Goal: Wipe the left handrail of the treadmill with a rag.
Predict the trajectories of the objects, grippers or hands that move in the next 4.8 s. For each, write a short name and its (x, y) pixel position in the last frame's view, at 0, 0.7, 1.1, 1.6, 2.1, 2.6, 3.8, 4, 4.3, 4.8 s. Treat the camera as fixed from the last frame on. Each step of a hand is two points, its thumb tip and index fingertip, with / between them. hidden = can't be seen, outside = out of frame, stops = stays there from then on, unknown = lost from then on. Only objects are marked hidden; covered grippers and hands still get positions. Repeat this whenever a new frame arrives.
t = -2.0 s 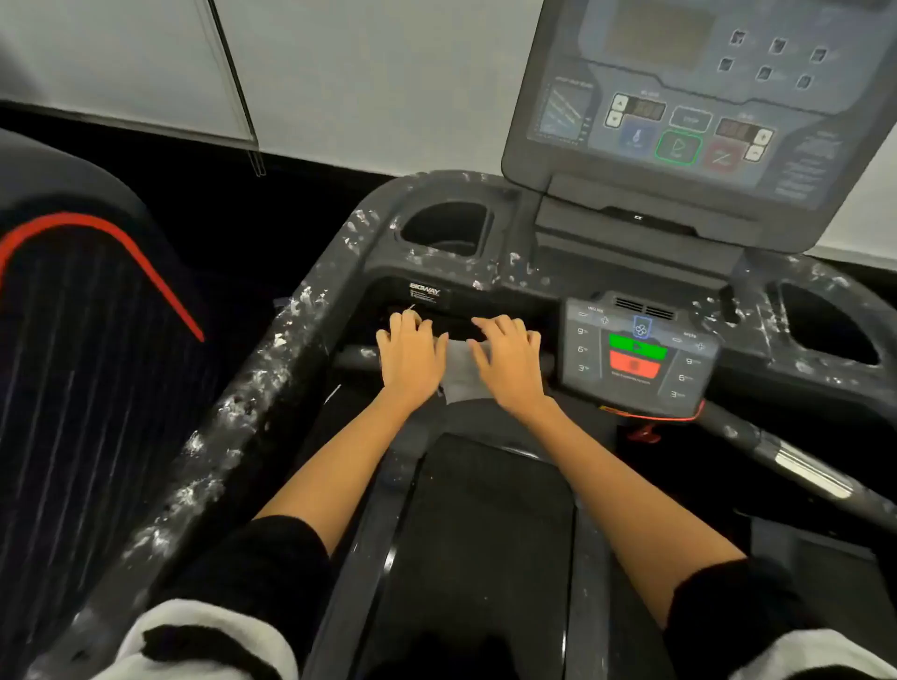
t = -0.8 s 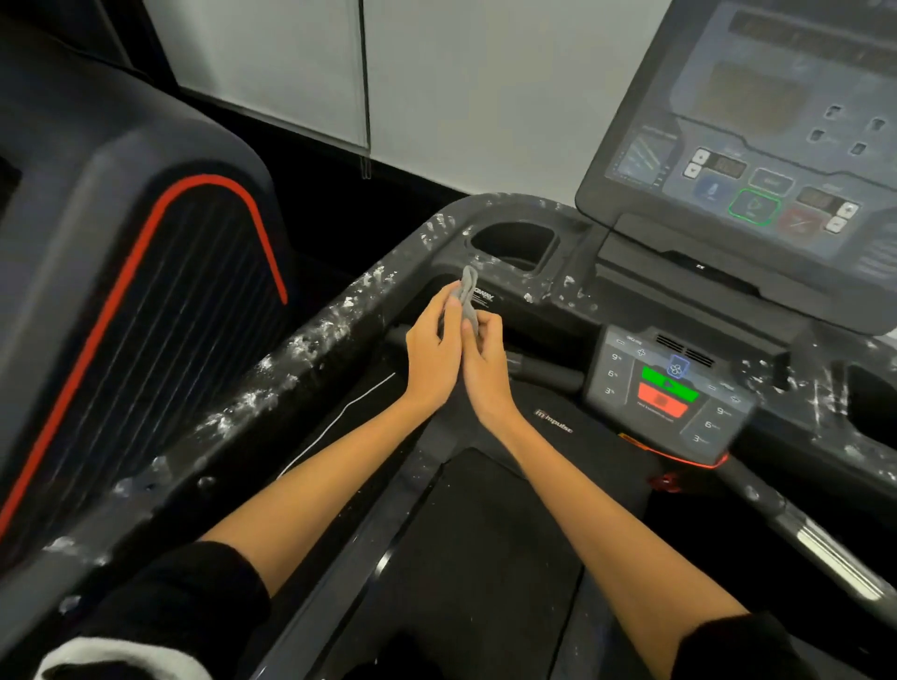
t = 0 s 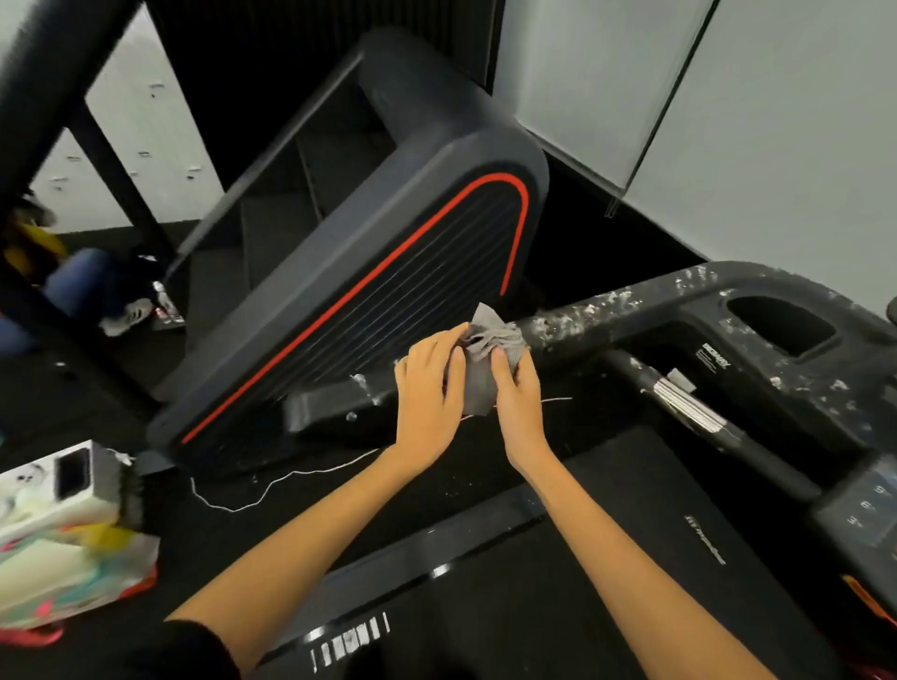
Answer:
gray rag: (486, 356) (413, 381) (396, 370) (412, 383) (349, 388) (426, 372) (455, 334) (449, 352) (460, 354) (454, 372)
left hand: (455, 352)/(463, 327) (316, 379)/(312, 337) (306, 377)/(298, 339) (299, 380)/(296, 346) (283, 353)/(285, 334) (339, 371)/(342, 371) (393, 347)/(392, 373) (400, 346)/(400, 376) (397, 335)/(403, 362) (359, 353)/(362, 368)
right hand: (497, 352)/(494, 333) (394, 389)/(417, 352) (360, 366)/(372, 358) (414, 385)/(410, 351) (325, 405)/(323, 377) (441, 385)/(429, 349) (436, 324)/(446, 344) (430, 364)/(432, 343) (462, 351)/(463, 333) (464, 377)/(458, 343)

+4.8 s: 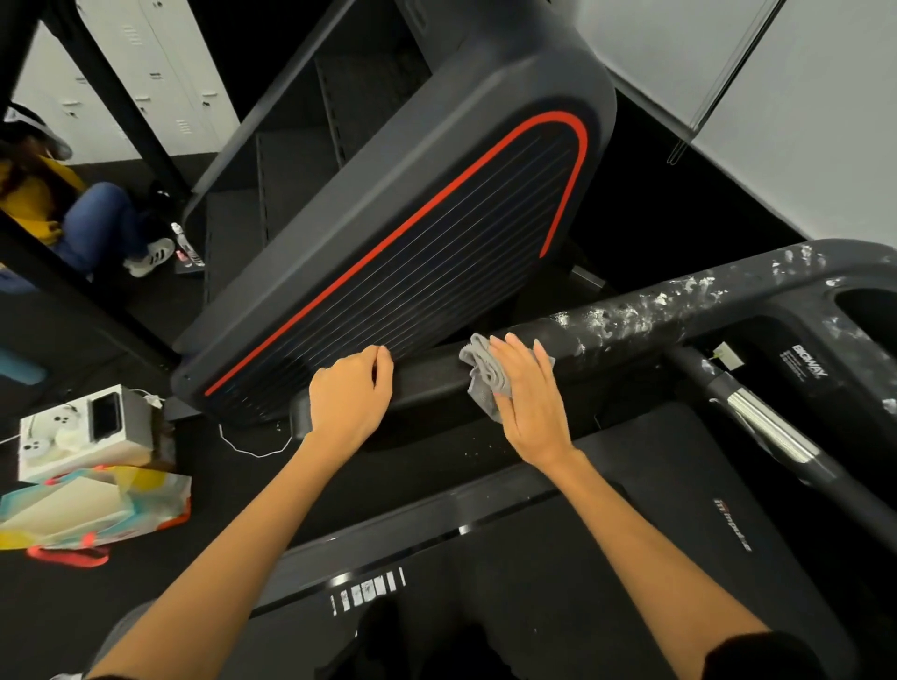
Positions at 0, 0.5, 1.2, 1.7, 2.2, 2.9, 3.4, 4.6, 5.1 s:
gray rag: (491, 373) (448, 381) (472, 382) (499, 343) (543, 356) (563, 327) (544, 342) (584, 325) (624, 328)
left hand: (379, 348)/(382, 362) (372, 349)/(373, 335) (405, 351)/(404, 371) (445, 333)/(446, 358) (441, 331)/(444, 346) (458, 332)/(457, 363) (462, 329)/(457, 365) (533, 315)/(521, 342) (563, 326)/(556, 304)
right hand: (501, 379)/(497, 340) (462, 367)/(450, 356) (467, 364)/(471, 344) (493, 307)/(509, 341) (540, 362)/(541, 331) (554, 298)/(560, 322) (537, 322)/(540, 326) (578, 306)/(572, 309) (624, 310)/(624, 297)

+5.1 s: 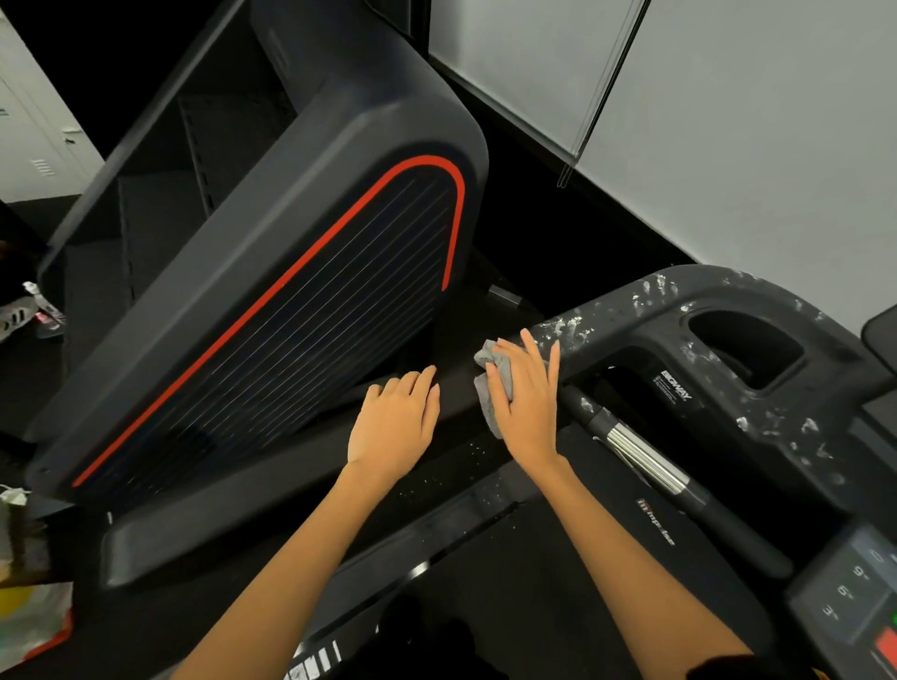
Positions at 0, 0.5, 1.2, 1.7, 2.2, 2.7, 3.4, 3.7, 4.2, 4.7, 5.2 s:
gray rag: (498, 381) (502, 384) (516, 368) (524, 369) (523, 349) (531, 339) (496, 337) (505, 369) (585, 321) (535, 332) (534, 349)
left hand: (434, 389)/(429, 363) (432, 402)/(424, 372) (454, 377)/(451, 362) (451, 374)/(452, 357) (452, 369)/(454, 355) (453, 369)/(453, 354) (449, 367)/(450, 356) (448, 366)/(448, 355) (455, 359)/(450, 337) stops
right hand: (494, 365)/(496, 348) (495, 371)/(491, 354) (512, 341)/(513, 336) (515, 370)/(519, 342) (494, 326)/(501, 326) (517, 314)/(520, 327) (473, 329)/(489, 345) (502, 369)/(500, 344) (585, 302)/(576, 309) (529, 303)/(535, 334) (529, 335)/(529, 330)

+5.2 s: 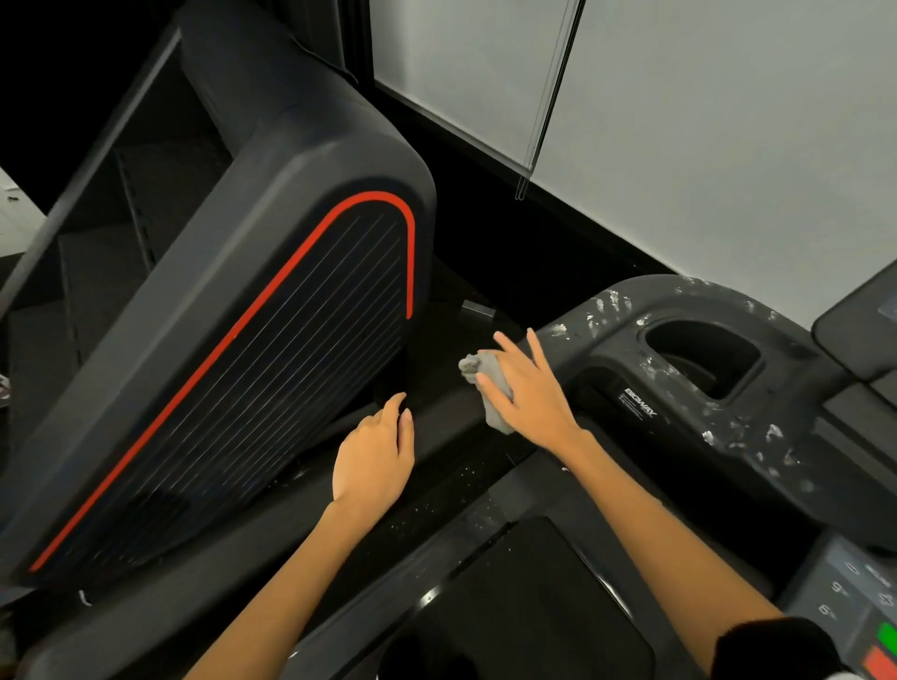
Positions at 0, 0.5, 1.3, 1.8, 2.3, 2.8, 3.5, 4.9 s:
gray rag: (491, 384) (457, 390) (508, 385) (497, 384) (489, 397) (470, 387) (479, 416) (571, 443)
left hand: (406, 408)/(398, 382) (403, 408)/(401, 385) (432, 399)/(429, 379) (430, 399)/(428, 379) (408, 400)/(411, 371) (408, 404)/(410, 374) (420, 404)/(419, 377) (508, 381)/(491, 347)
right hand: (484, 372)/(485, 364) (440, 386)/(448, 388) (507, 367)/(502, 356) (496, 373)/(496, 356) (475, 405)/(470, 375) (462, 396)/(467, 380) (475, 433)/(483, 398) (576, 453)/(578, 455)

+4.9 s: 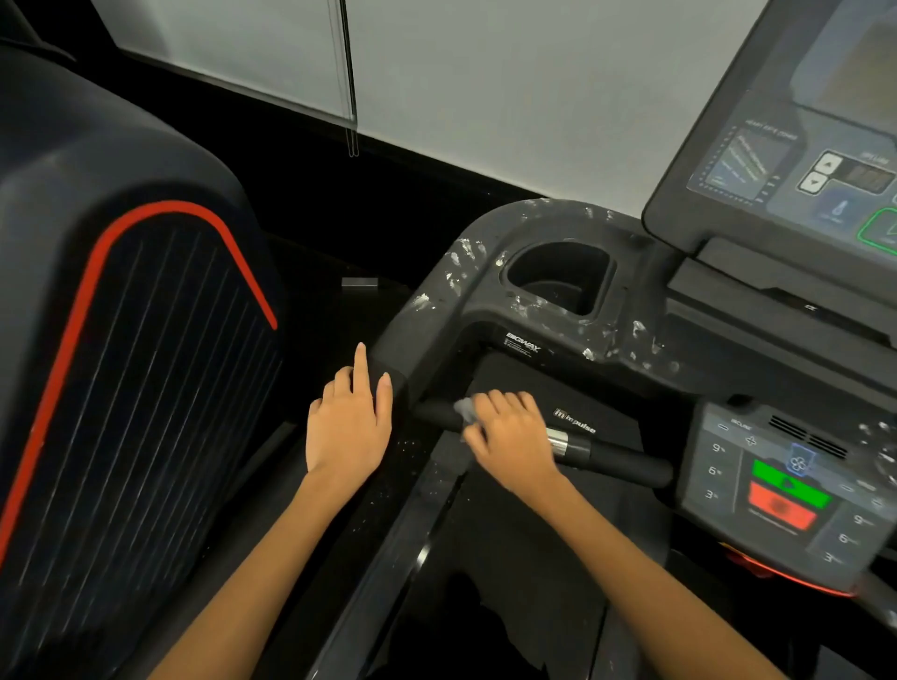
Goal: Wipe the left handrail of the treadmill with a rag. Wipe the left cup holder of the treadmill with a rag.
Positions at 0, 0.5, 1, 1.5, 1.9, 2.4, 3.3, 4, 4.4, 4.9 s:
gray rag: (471, 412) (483, 398) (471, 436) (587, 448) (461, 409) (572, 461) (451, 420) (398, 344) (393, 345) (389, 348)
left hand: (383, 380)/(354, 348) (385, 382)/(354, 353) (384, 381)/(355, 351) (386, 382)/(356, 354) (386, 379)/(355, 352) (389, 387)/(354, 357) (385, 382)/(348, 350) (393, 320)/(370, 296) (382, 323)/(351, 302) (436, 340)/(392, 319)
right hand: (478, 421)/(482, 420) (486, 388)/(490, 402) (522, 476)/(477, 443) (599, 464)/(585, 415) (464, 420)/(471, 408) (634, 497)/(558, 449) (453, 436)/(451, 403) (401, 326)/(406, 284) (413, 316)/(421, 313) (489, 295)/(481, 279)

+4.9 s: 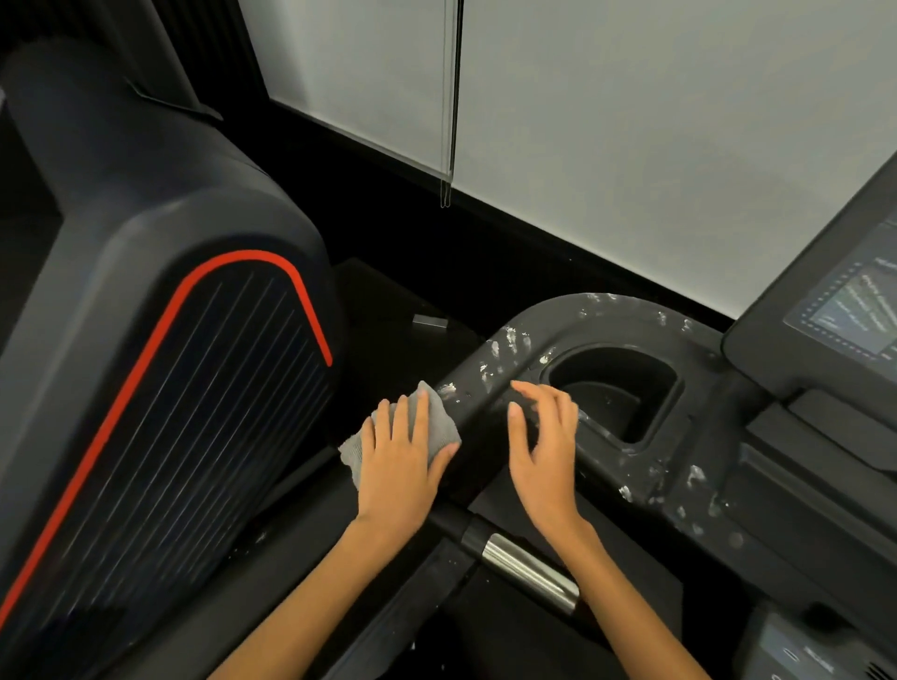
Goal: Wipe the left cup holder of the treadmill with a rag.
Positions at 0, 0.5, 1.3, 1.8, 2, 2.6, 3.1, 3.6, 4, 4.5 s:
gray rag: (402, 436) (464, 372) (468, 373) (457, 374) (504, 363) (513, 322) (505, 353) (533, 322) (477, 328) (509, 345)
left hand: (451, 440)/(415, 404) (511, 387)/(485, 349) (512, 379)/(489, 347) (489, 376)/(478, 350) (517, 396)/(538, 348) (538, 311)/(530, 301) (542, 374)/(548, 345) (564, 334)/(572, 299) (478, 317)/(479, 335) (546, 365)/(561, 337)
right hand: (514, 408)/(511, 385) (546, 440)/(573, 400) (544, 443)/(582, 395) (546, 437)/(580, 396) (546, 438)/(579, 397) (545, 439)/(575, 398) stops

